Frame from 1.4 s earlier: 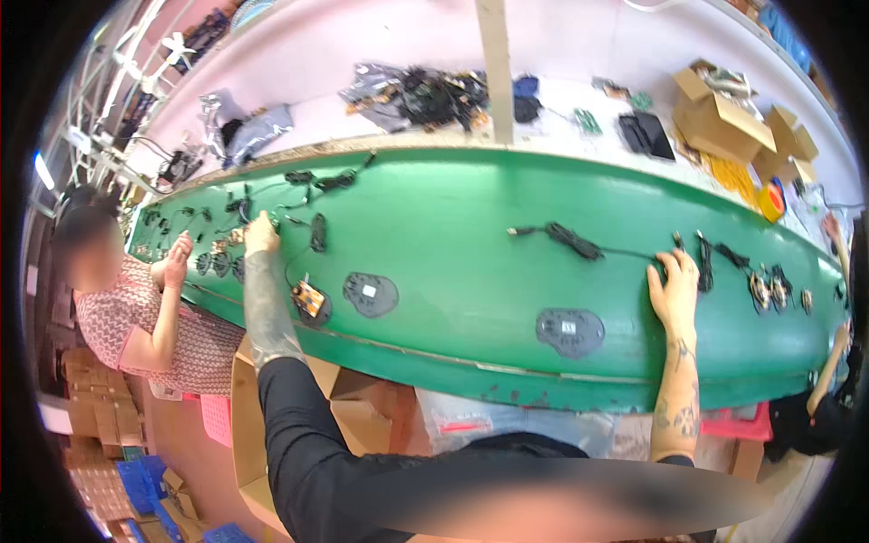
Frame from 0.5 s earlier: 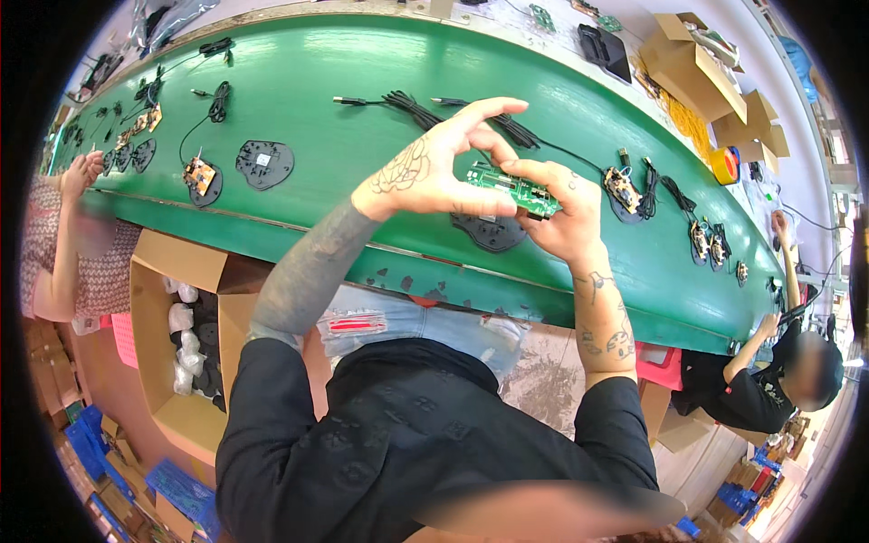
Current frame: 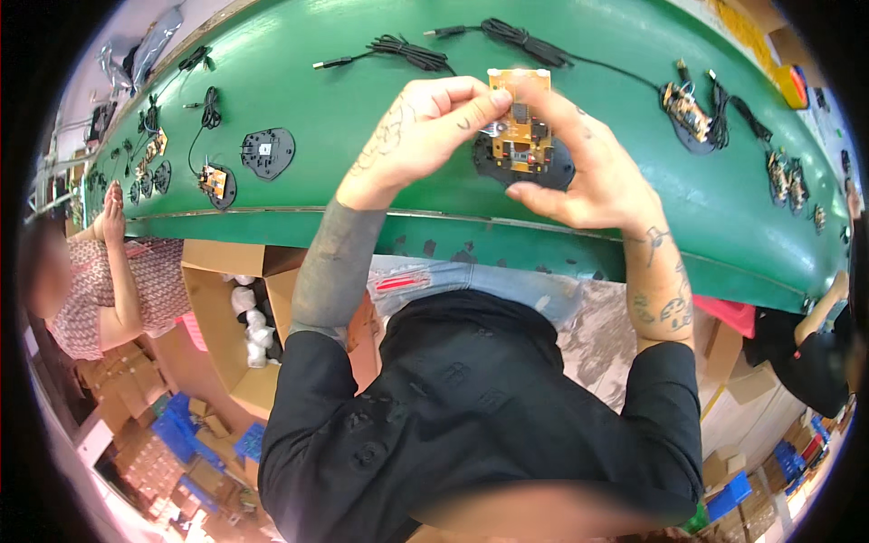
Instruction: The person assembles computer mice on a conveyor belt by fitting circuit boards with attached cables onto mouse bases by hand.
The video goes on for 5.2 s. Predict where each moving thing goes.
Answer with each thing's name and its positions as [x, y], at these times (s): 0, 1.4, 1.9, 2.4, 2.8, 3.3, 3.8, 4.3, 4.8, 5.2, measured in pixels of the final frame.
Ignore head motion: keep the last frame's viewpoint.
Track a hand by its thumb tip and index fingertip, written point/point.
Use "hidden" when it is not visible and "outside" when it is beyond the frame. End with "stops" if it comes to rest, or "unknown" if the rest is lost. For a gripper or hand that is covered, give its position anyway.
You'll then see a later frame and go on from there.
orange and green circuit board with cable: [520, 119] [535, 94] [535, 97] [537, 99] [495, 154] [497, 157] [504, 152] [512, 154] [476, 135] [473, 135]
black plastic mouse base: [524, 163] [530, 167] [536, 166] [535, 164] [533, 171] [533, 169] [534, 169] [539, 172] [510, 153] [504, 152]
left hand: [509, 98]/[507, 118] [490, 150]/[475, 140] [490, 149]/[480, 135] [488, 142]/[508, 133] [487, 149]/[513, 127] [498, 176]/[506, 136] [510, 184]/[506, 138] [510, 187]/[512, 139] [491, 162]/[496, 119] [490, 165]/[494, 130]
right hand: [521, 176]/[523, 70] [538, 149]/[542, 140] [551, 102]/[563, 81] [554, 112]/[571, 86] [551, 182]/[545, 164] [553, 189]/[547, 175] [566, 192]/[550, 179] [565, 199]/[551, 182] [549, 175]/[535, 160] [539, 151]/[543, 139]

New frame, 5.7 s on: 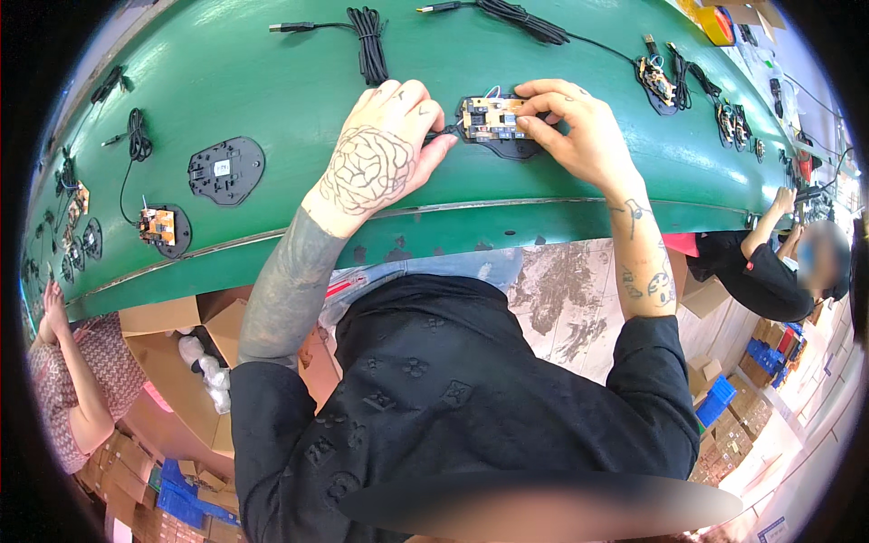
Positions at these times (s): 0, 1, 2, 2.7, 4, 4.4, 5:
orange and green circuit board with cable: [497, 118] [499, 117] [602, 96] [640, 91] stops
black plastic mouse base: [504, 128] [505, 126] [604, 105] [643, 100] stops
black mouse base with wired circuit board: [162, 228] [162, 228] [162, 228] [162, 228] [237, 203] [239, 197] [249, 196]
black plastic mouse base: [225, 170] [225, 170] [225, 170] [238, 161] [311, 97] stops
left hand: [446, 139]/[438, 114] [443, 122]/[449, 112] [351, 102]/[327, 66] [234, 224]/[219, 217] [254, 201]/[224, 186] [223, 212]/[207, 197] [233, 206]/[221, 201]
right hand: [522, 122]/[524, 112] [504, 144]/[516, 110] [584, 76]/[585, 58] [300, 176]/[265, 113] [271, 172]/[268, 161] [274, 172]/[273, 164] [288, 193]/[261, 165]

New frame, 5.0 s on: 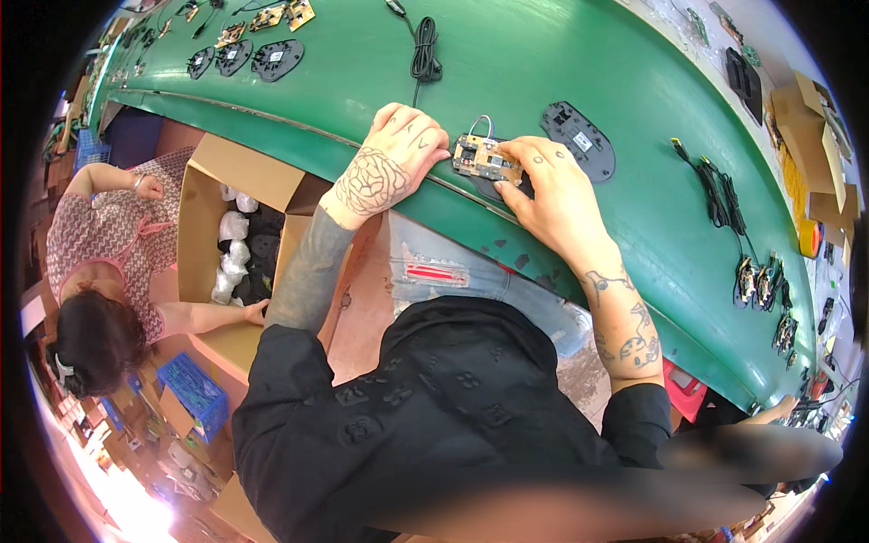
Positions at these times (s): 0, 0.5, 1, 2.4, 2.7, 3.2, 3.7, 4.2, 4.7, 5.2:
black mouse base with wired circuit board: [490, 164] [491, 163] [502, 165] [619, 114] [622, 116] [622, 116] [622, 116] [596, 125] [587, 127] [588, 127]
black plastic mouse base: [578, 141] [578, 141] [578, 141] [556, 188] [552, 186] [548, 179] [547, 169] [554, 175] stops
left hand: [441, 152]/[441, 141] [448, 152]/[448, 145] [457, 138]/[462, 126] [580, 111]/[586, 68] [572, 110]/[580, 75] [576, 115]/[578, 101] [568, 107]/[571, 97] [587, 84]/[591, 71] [568, 90]/[560, 82] [570, 87]/[570, 82]
right hand: [505, 186]/[507, 148] [502, 188]/[488, 152] [512, 179]/[514, 136] [557, 224]/[560, 156] [554, 223]/[555, 156] [553, 214]/[556, 150] [545, 196]/[561, 140] [581, 144]/[604, 114] [575, 147]/[597, 117] [576, 148]/[597, 118]

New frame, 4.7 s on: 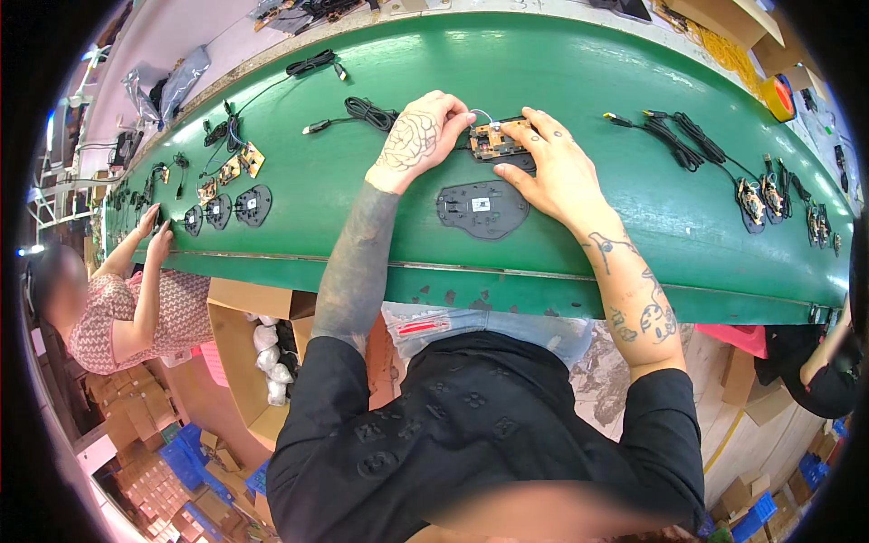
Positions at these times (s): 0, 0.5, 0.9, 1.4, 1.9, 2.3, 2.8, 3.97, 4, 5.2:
black mouse base with wired circuit board: [502, 143] [503, 142] [503, 143] [502, 143] [506, 141] [506, 142] [507, 142] [511, 123] stops
black plastic mouse base: [482, 209] [482, 209] [482, 209] [482, 209] [482, 209] [482, 209] [482, 209] [486, 209] [487, 208] [437, 199]
left hand: [471, 118]/[462, 113] [469, 114]/[469, 109] [484, 110]/[485, 104] [474, 114]/[497, 107] [470, 120]/[499, 97] [480, 146]/[497, 97] [498, 164]/[498, 98] [283, 481]/[284, 472] [271, 480]/[283, 470] [257, 167]/[255, 149]
right hand: [503, 167]/[508, 127] [504, 168]/[509, 127] [503, 169]/[509, 127] [503, 169]/[508, 127] [503, 168]/[515, 110] [500, 167]/[514, 116] [500, 163]/[519, 111] [469, 177]/[464, 133] [475, 188]/[465, 136] [461, 226]/[410, 160]

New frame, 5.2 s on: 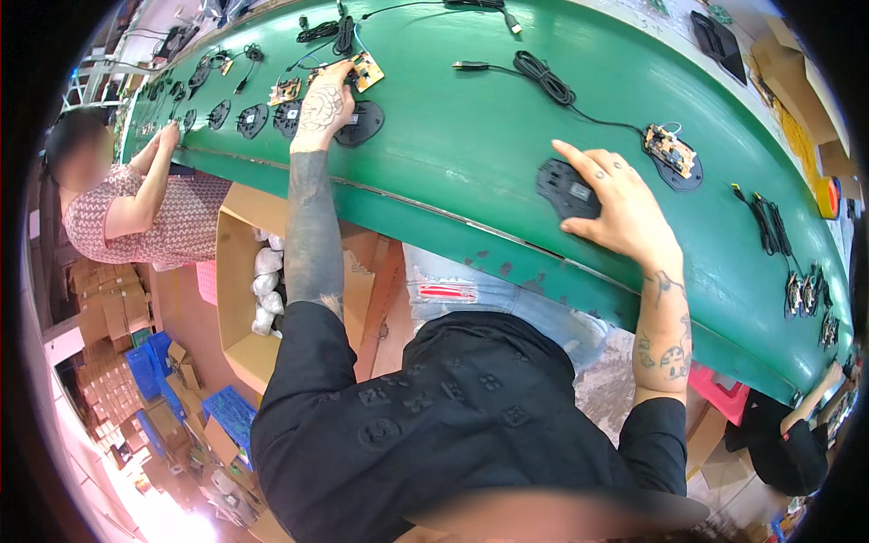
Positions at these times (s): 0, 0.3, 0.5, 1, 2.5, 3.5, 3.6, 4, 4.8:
black plastic mouse base: [572, 190] [540, 181] [547, 185] [547, 185] [555, 191] [564, 197] stops
orange and green circuit board with cable: [364, 71] [395, 74] [436, 78] [545, 123] [590, 137] [556, 187] stops
left hand: [347, 83]/[351, 63] [381, 85]/[379, 71] [421, 91]/[419, 78] [523, 135]/[527, 117] [521, 173]/[535, 163] [526, 180]/[549, 168] [528, 181]/[547, 167] [534, 202]/[547, 172] [537, 200]/[544, 174]
right hand: [577, 223]/[559, 142] [538, 201]/[537, 135] [560, 141]/[569, 103] [563, 157]/[566, 118] [587, 138]/[610, 133] [570, 218]/[566, 198] [572, 219]/[567, 199] [581, 220]/[573, 201] [586, 221]/[573, 203]

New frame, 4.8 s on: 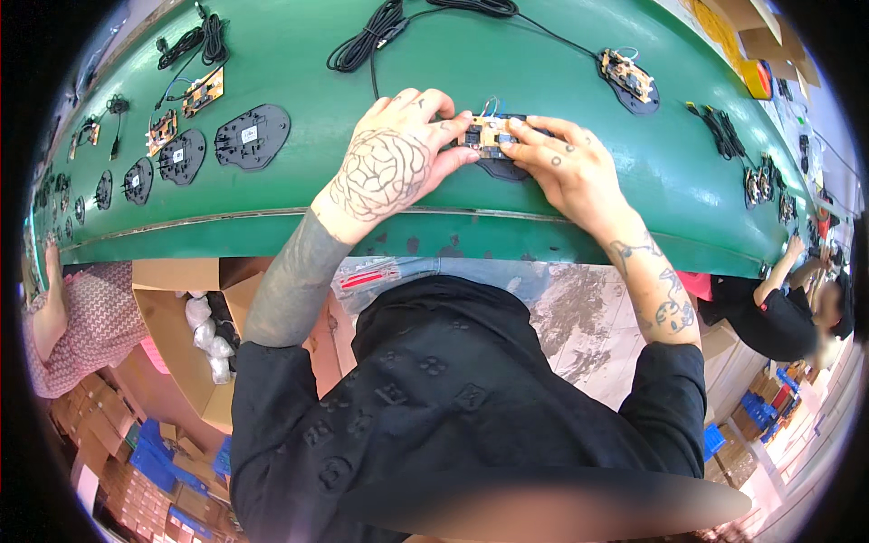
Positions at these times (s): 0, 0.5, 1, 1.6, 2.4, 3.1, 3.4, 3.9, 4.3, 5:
black plastic mouse base: [500, 148] [498, 151] [504, 154] [504, 152] [508, 150] [509, 151] [520, 145] [634, 124] [624, 134] [624, 134]
orange and green circuit board with cable: [492, 137] [491, 141] [497, 142] [496, 141] [504, 142] [502, 142] [508, 136] [634, 115] [622, 121] [622, 121]
black plastic mouse base: [253, 137] [253, 137] [253, 137] [253, 137] [253, 137] [253, 137] [253, 137] [253, 137] [279, 135] [388, 132]
orange and green circuit board with cable: [204, 91] [204, 91] [204, 91] [204, 91] [204, 91] [204, 91] [204, 91] [204, 91] [204, 91] [422, 36]
left hand: [467, 155]/[468, 122] [477, 157]/[470, 117] [483, 161]/[482, 122] [481, 159]/[479, 120] [442, 137]/[440, 132] [447, 130]/[435, 128] [446, 124]/[433, 121] [353, 95]/[342, 64] [281, 163]/[249, 129] [381, 169]/[363, 115]
right hand: [527, 163]/[509, 147] [530, 164]/[509, 146] [537, 176]/[512, 156] [526, 146]/[526, 139] [518, 163]/[523, 135] [513, 163]/[521, 132] [477, 165]/[473, 133] [611, 96]/[619, 83] [288, 98]/[280, 76] [461, 19]/[425, 16]

